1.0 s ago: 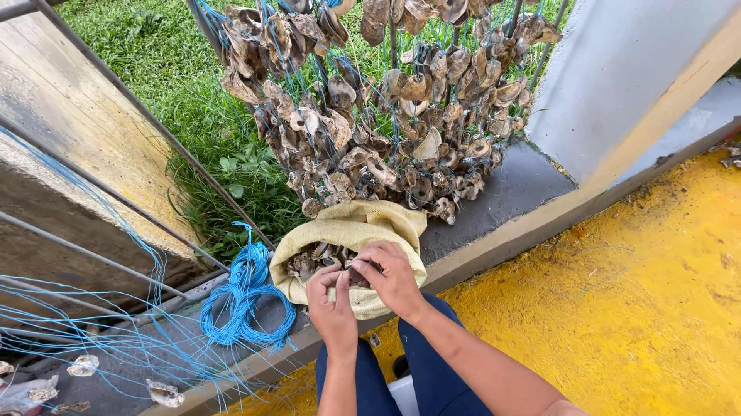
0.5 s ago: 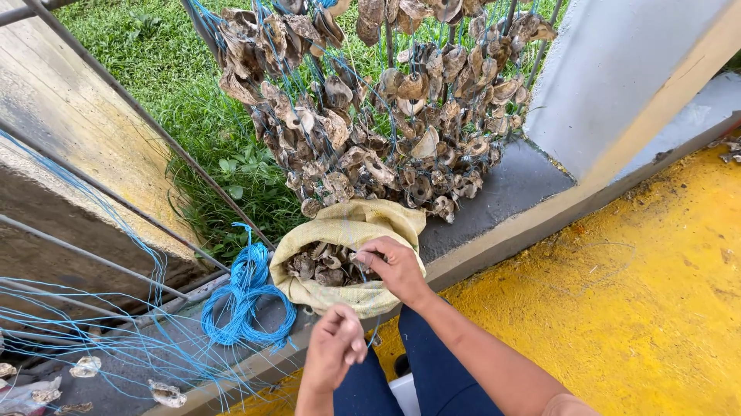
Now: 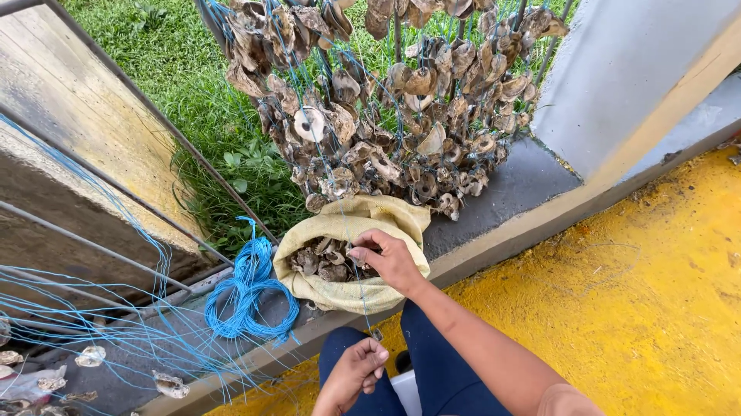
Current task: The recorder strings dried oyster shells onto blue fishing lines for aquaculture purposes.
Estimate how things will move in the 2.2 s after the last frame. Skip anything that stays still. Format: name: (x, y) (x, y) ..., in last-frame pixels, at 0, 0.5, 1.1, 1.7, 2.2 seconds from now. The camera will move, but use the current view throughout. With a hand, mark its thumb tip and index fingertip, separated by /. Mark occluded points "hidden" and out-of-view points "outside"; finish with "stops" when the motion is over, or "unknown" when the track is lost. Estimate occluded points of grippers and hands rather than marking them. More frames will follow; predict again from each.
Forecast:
blue fishing line strand: (353, 260) (348, 245) (346, 231) (346, 225) (348, 221)
left hand: (386, 352)/(382, 358) (394, 354)/(395, 363) (333, 255)/(334, 246) (345, 224)/(344, 220) (343, 221)/(343, 217)
right hand: (354, 254)/(354, 246) (349, 245)/(347, 239) (350, 241)/(351, 239) (350, 241)/(354, 238) (355, 234)/(358, 231)

